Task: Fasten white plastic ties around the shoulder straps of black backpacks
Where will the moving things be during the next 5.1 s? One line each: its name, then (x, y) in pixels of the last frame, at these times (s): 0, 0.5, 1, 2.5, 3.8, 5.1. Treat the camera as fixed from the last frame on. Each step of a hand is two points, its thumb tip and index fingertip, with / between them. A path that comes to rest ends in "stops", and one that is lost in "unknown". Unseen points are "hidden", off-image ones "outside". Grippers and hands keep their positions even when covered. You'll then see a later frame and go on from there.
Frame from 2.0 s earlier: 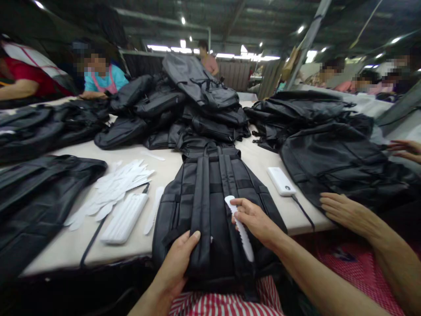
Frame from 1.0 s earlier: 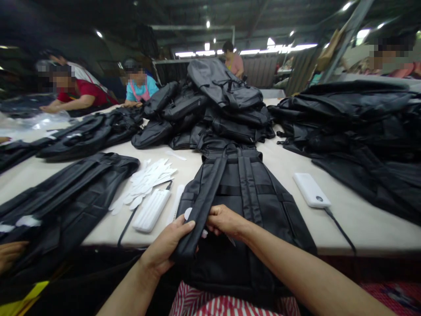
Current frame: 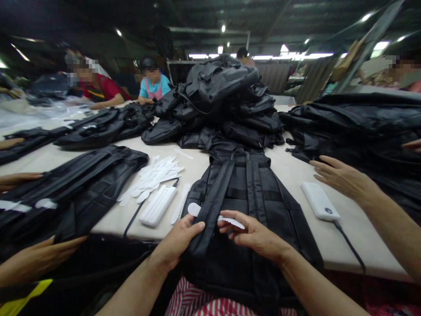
white plastic tie: (220, 219) (209, 221) (213, 225) (212, 226) (214, 224) (212, 221)
left hand: (207, 223)/(209, 214) (220, 233)/(221, 220) (215, 228)/(216, 233) (211, 226)/(210, 229) (208, 224)/(207, 230) (205, 214)/(205, 221)
right hand: (233, 242)/(222, 216) (215, 226)/(214, 226) (217, 226)/(217, 227) (220, 224)/(215, 226) (223, 223)/(224, 231) (221, 223)/(222, 228)

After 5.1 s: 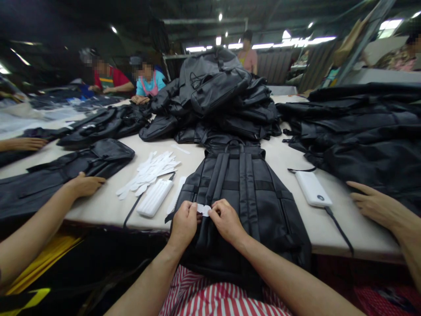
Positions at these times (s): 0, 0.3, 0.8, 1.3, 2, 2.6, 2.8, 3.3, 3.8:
left hand: (196, 203)/(197, 210) (195, 202)/(196, 207) (195, 203)/(197, 210) (199, 207)/(199, 210) (196, 208)/(197, 212) (198, 208)/(199, 211) (195, 207)/(198, 212) (204, 207)/(205, 210) (211, 210)/(214, 209)
right hand: (212, 211)/(212, 216) (209, 209)/(218, 198) (213, 204)/(215, 210) (208, 202)/(216, 195) (209, 209)/(213, 205) (211, 211)/(214, 217) (212, 210)/(214, 216) (215, 211)/(217, 217) (213, 212)/(223, 198)

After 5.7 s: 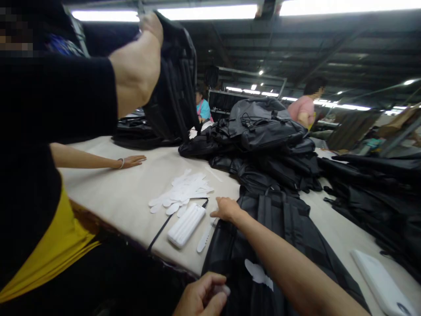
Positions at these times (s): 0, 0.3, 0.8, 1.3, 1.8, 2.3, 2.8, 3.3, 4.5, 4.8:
white plastic tie: (207, 236) (208, 228) (315, 275) (387, 276) outside outside (335, 297) (339, 308) outside outside
black backpack: (280, 259) (280, 259) (280, 259) (280, 259) (285, 288) (315, 313) (307, 305) (287, 287) (283, 285) (283, 285)
left hand: (226, 294)/(228, 287) (202, 275)/(203, 265) (303, 291)/(300, 310) outside/(296, 288) outside (328, 233)/(335, 227) (343, 280)/(343, 280) (333, 315)/(326, 314) (312, 304)/(319, 311) (314, 309)/(318, 313)
right hand: (213, 216)/(217, 204) (217, 214)/(216, 208) (339, 290)/(320, 266) (375, 279)/(365, 280) outside outside/(347, 288) (320, 274)/(305, 257) (321, 284)/(312, 271) (329, 290)/(323, 294) (328, 279)/(322, 287)

